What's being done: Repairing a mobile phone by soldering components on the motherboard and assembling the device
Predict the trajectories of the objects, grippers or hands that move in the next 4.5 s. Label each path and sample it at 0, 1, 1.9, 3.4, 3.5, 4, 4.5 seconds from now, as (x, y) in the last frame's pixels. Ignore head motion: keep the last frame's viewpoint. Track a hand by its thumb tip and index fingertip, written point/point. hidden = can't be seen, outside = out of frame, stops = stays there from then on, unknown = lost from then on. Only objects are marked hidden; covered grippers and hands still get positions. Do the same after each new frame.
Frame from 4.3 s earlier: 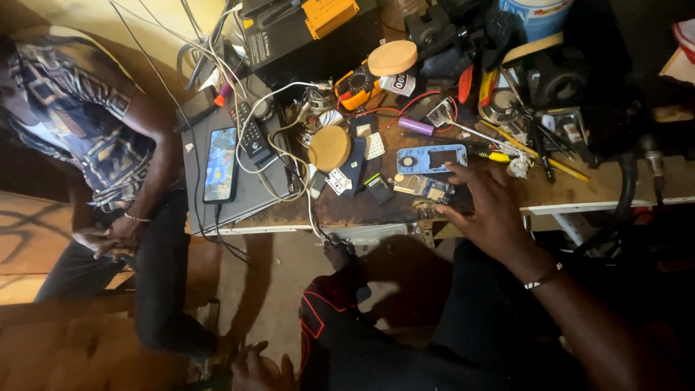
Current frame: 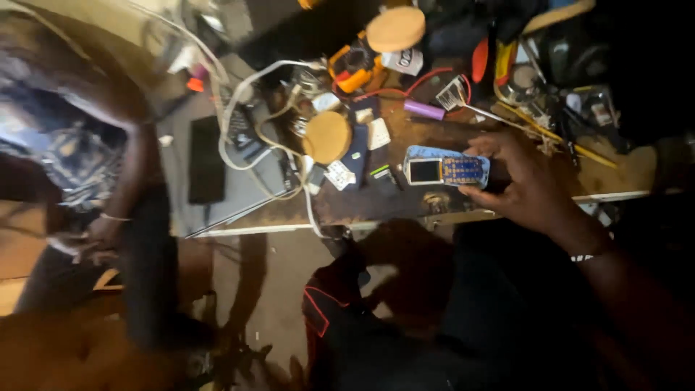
phone motherboard with screen and blue keypad: (444, 171) outside outside outside outside outside outside
light blue phone housing: (447, 164) outside outside outside outside outside outside
left hand: (293, 358)/(271, 345) outside outside outside outside outside outside
right hand: (462, 189)/(474, 146) outside outside outside outside outside outside

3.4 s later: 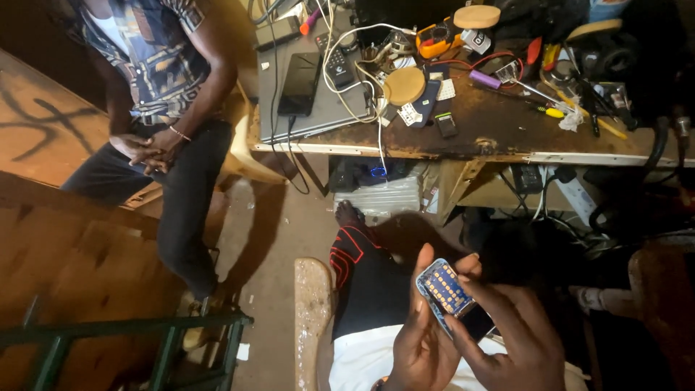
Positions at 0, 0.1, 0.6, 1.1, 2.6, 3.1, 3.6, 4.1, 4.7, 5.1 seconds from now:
phone motherboard with screen and blue keypad: (457, 302) (458, 302) (458, 303) (457, 306) (457, 315) (459, 313) (455, 323) (458, 327) (456, 330) (453, 330)
light blue phone housing: (453, 304) (453, 305) (454, 305) (456, 307) (456, 316) (458, 314) (455, 324) (458, 328) stops
left hand: (420, 305)/(429, 251) (421, 304)/(429, 252) (424, 305)/(434, 256) (427, 307)/(435, 258) (442, 309)/(444, 266) (439, 300)/(449, 264) (436, 302)/(447, 289) (439, 303)/(452, 288) (463, 315)/(458, 288) (460, 315)/(455, 293)
right hand: (453, 310)/(466, 279) (453, 313)/(467, 280) (455, 312)/(467, 280) (454, 317)/(465, 284) (471, 304)/(467, 307) (466, 306)/(473, 316) (462, 314)/(477, 325) (469, 322)/(473, 328) (467, 337)/(476, 336) (461, 331)/(469, 336)

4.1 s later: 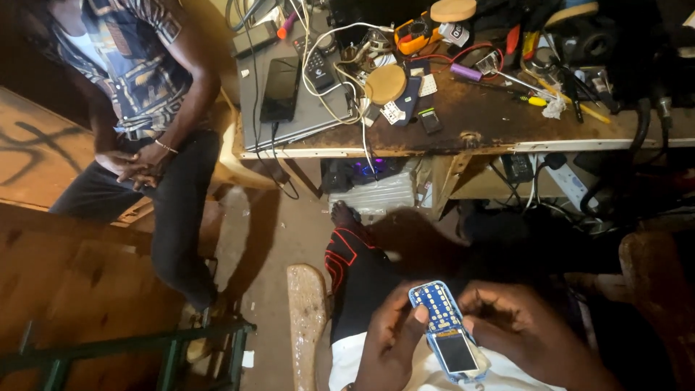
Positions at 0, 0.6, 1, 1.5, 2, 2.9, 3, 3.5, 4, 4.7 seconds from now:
phone motherboard with screen and blue keypad: (446, 329) (445, 333) (442, 333) (439, 333) (440, 334) (517, 276) (518, 273) (513, 265) (508, 269) (479, 274)
light blue phone housing: (446, 330) (447, 334) (444, 334) (441, 335) (442, 335) (517, 276) (518, 273) (513, 265) (508, 269) (479, 274)
left hand: (424, 308)/(438, 291) (448, 319)/(444, 291) (445, 319)/(441, 296) (438, 317)/(440, 295) (440, 316)/(442, 296) (295, 90)/(266, 91) (295, 89)/(266, 91) (297, 82)/(262, 84) (297, 83)/(267, 86) (374, 204)/(373, 192)
right hand: (458, 323)/(463, 329) (458, 337)/(466, 337) (451, 332)/(458, 337) (450, 327)/(457, 330) (448, 331)/(460, 330) (534, 274)/(521, 275) (538, 272)/(525, 272) (536, 259)/(517, 265) (529, 263)/(520, 265) (497, 266)/(495, 271)

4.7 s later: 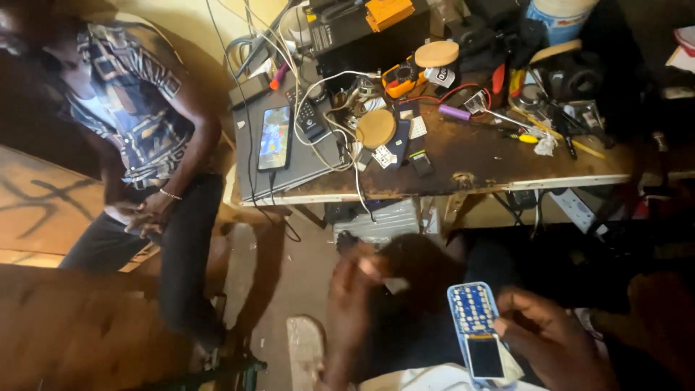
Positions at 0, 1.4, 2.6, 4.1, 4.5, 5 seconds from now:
phone motherboard with screen and blue keypad: (478, 331) outside outside (453, 368) (457, 369) (455, 374)
light blue phone housing: (478, 331) outside outside (453, 365) (457, 366) (455, 371)
left hand: (365, 261)/(365, 245) outside outside (424, 383)/(456, 387) (430, 386)/(460, 377) outside/(463, 380)
right hand: (495, 323)/(494, 327) outside/(475, 375) outside (481, 376)/(470, 341) outside/(451, 385) outside

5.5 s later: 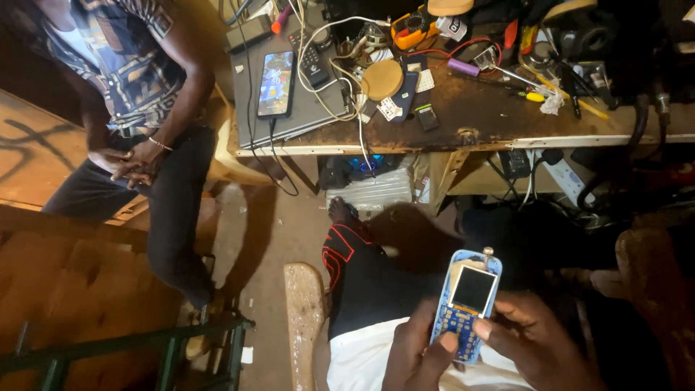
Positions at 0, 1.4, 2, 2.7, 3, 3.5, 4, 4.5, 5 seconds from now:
phone motherboard with screen and blue keypad: (466, 310) (449, 331) (459, 312) (461, 311) (452, 308) (449, 308) (453, 310) stops
light blue phone housing: (466, 307) (449, 328) (459, 310) (461, 309) (452, 306) (449, 306) (453, 308) stops
left hand: (452, 334)/(468, 309) (445, 340)/(462, 309) (424, 336)/(465, 279) (452, 346)/(463, 283) (451, 340)/(464, 285) (452, 338)/(452, 278) (458, 336)/(457, 278) (457, 338)/(452, 278) (458, 337)/(459, 281)
right hand: (476, 326)/(460, 312) (466, 341)/(436, 307) (475, 318)/(453, 318) (479, 318)/(456, 320) (492, 325)/(467, 310) (472, 331)/(461, 333) (477, 329)/(463, 331) (473, 328)/(467, 339) (475, 335)/(468, 339)

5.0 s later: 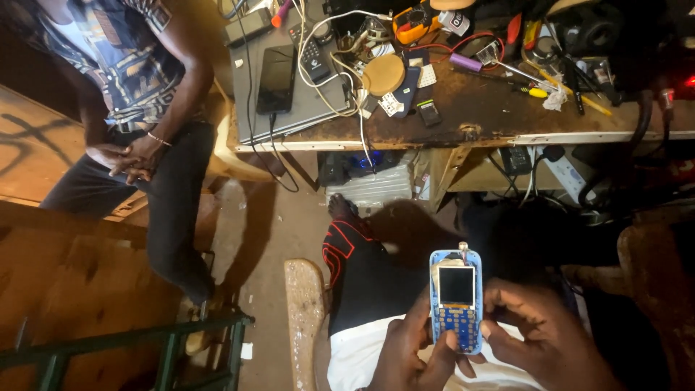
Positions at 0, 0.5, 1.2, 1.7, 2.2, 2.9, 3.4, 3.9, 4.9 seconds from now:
phone motherboard with screen and blue keypad: (456, 305) (455, 284) (482, 169) (495, 165) (503, 173) (453, 183) (437, 165) stops
light blue phone housing: (456, 303) (455, 282) (484, 167) (496, 163) (504, 170) (453, 182) (437, 164) stops
left hand: (460, 329)/(461, 274) (455, 307)/(460, 262) (291, 70)/(261, 70) (291, 69)/(261, 76) (274, 89)/(258, 80) (400, 172)/(423, 154) (456, 185)/(439, 175) (458, 180)/(439, 170) (452, 183)/(431, 175)
right hand: (477, 327)/(470, 332) (472, 305)/(453, 302) (501, 185)/(480, 179) (511, 178)/(493, 159) (519, 186)/(498, 169) (469, 199)/(456, 194) (485, 189)/(475, 182) (481, 182)/(467, 177) (477, 188)/(456, 171)

